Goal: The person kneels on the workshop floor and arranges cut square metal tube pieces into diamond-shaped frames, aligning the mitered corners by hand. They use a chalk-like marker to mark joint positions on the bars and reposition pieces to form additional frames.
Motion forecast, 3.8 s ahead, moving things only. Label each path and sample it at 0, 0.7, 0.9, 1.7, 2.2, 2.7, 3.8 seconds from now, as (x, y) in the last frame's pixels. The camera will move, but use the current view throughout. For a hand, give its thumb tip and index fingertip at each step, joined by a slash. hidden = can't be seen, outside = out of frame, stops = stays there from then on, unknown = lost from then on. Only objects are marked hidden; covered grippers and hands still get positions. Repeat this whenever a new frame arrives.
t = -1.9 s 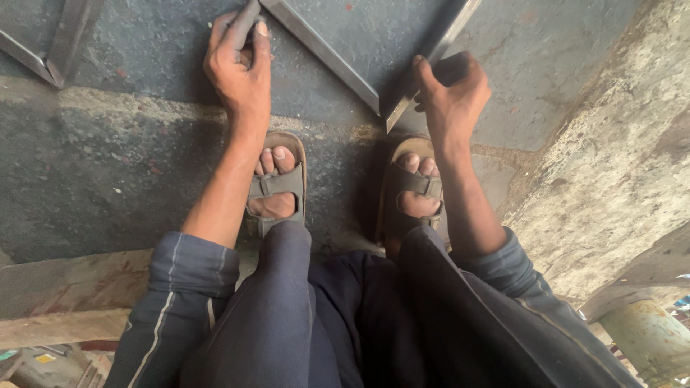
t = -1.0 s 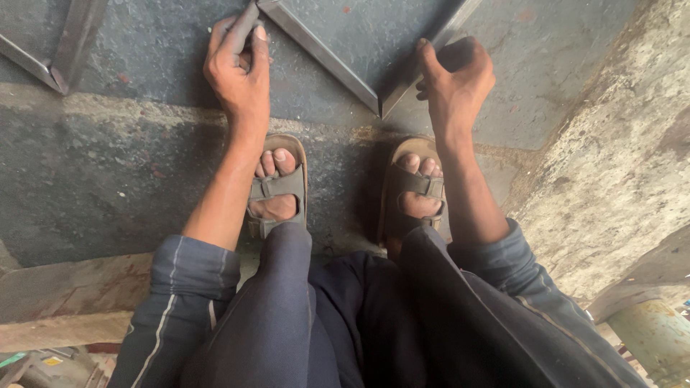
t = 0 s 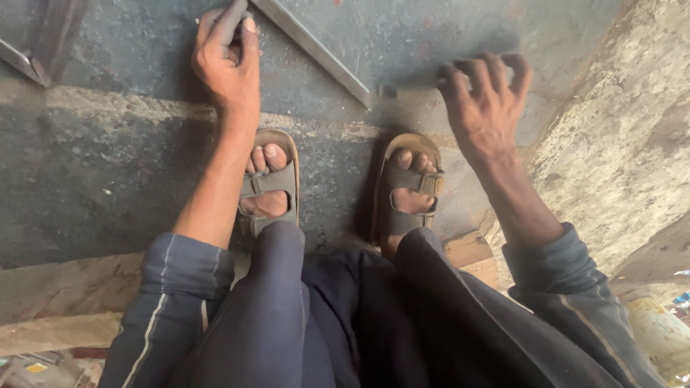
mitered square metal tube: (447, 78) (464, 66) (444, 61) (417, 55) (416, 53) (458, 75) (479, 65)
right hand: (446, 82)/(444, 66) (461, 53)/(476, 60) (446, 38)/(457, 53) (423, 32)/(435, 53) (420, 30)/(433, 47) (456, 97)/(463, 90) (461, 71)/(458, 58)

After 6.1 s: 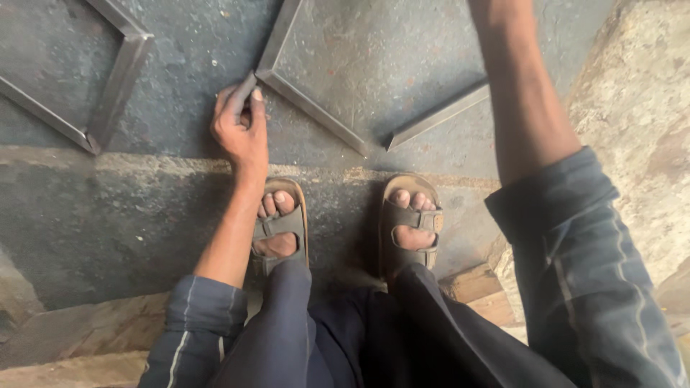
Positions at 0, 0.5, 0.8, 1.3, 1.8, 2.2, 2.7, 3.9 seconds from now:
mitered square metal tube: hidden hidden hidden (423, 9) (424, 17) (415, 16) (407, 32) outside

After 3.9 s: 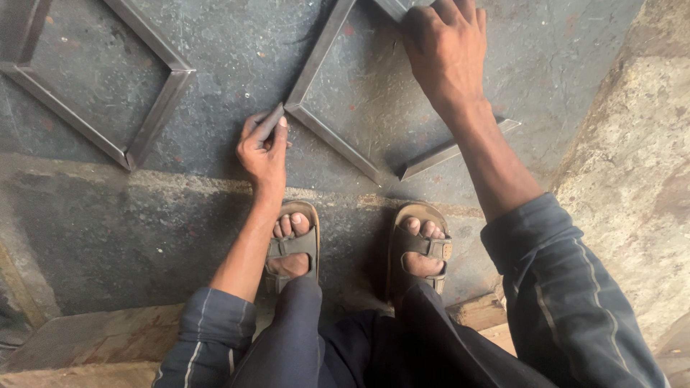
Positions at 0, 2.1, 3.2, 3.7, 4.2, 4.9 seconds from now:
mitered square metal tube: (455, 149) (455, 149) (455, 149) (455, 149) (459, 142) (415, 139)

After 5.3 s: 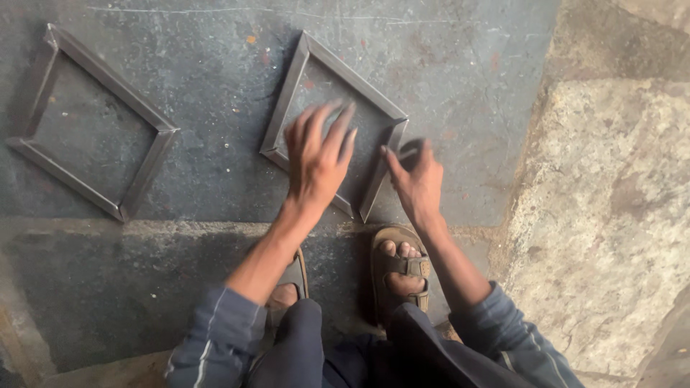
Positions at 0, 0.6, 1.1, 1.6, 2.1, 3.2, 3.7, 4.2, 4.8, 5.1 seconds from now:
mitered square metal tube: (384, 169) (390, 165) (391, 155) stops
left hand: (350, 136)/(348, 111) (363, 227)/(350, 221) (363, 215)/(355, 213) (354, 212)/(352, 214) (363, 212)/(351, 216) (368, 216)/(352, 219) stops
right hand: (386, 154)/(405, 153) (368, 222)/(393, 178) (372, 208)/(391, 166) (377, 200)/(394, 168) (412, 146)/(425, 126) (418, 117)/(425, 102) (418, 115)/(424, 101) (420, 114)/(425, 100) (403, 116)/(423, 97) (402, 115)/(418, 101)

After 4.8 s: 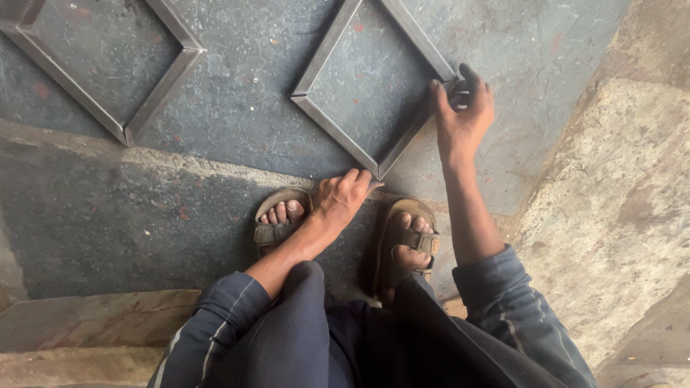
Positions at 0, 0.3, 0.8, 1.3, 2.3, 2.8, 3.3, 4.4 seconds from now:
left hand: (378, 185)/(362, 184) (379, 185)/(362, 184) (379, 185)/(362, 185) (379, 186)/(363, 185) (379, 185)/(363, 184) (304, 129)/(285, 105) (304, 119)/(289, 93) (326, 142)/(298, 115)
right hand: (437, 85)/(462, 68) (436, 84)/(455, 72) (437, 81)/(464, 64) (438, 87)/(460, 74) (434, 86)/(464, 71) (454, 99)/(461, 79) (451, 100)/(462, 76) (443, 103)/(458, 86)

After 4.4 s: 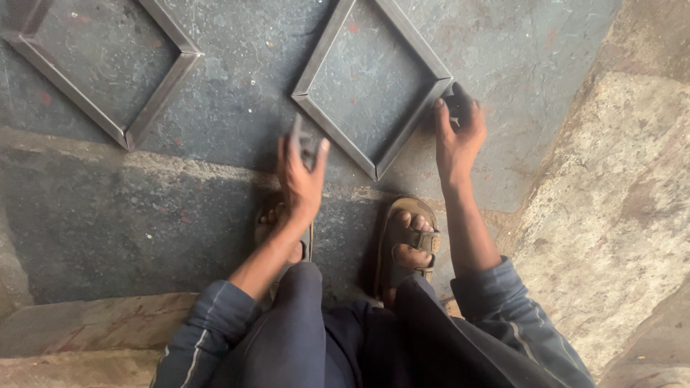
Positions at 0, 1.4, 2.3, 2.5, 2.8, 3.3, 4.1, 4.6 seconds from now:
mitered square metal tube: (413, 127) (414, 127) (417, 114) stops
left hand: (325, 143)/(297, 118) (378, 184)/(357, 179) (291, 126)/(279, 103) (301, 117)/(287, 92) (303, 118)/(290, 95) (295, 112)/(282, 93) (296, 120)/(289, 97) (296, 119)/(289, 96)
right hand: (440, 102)/(455, 85) (433, 113)/(444, 98) (347, 144)/(359, 113) (319, 144)/(331, 107) (326, 136)/(333, 121) (344, 108)/(351, 81) outside outside

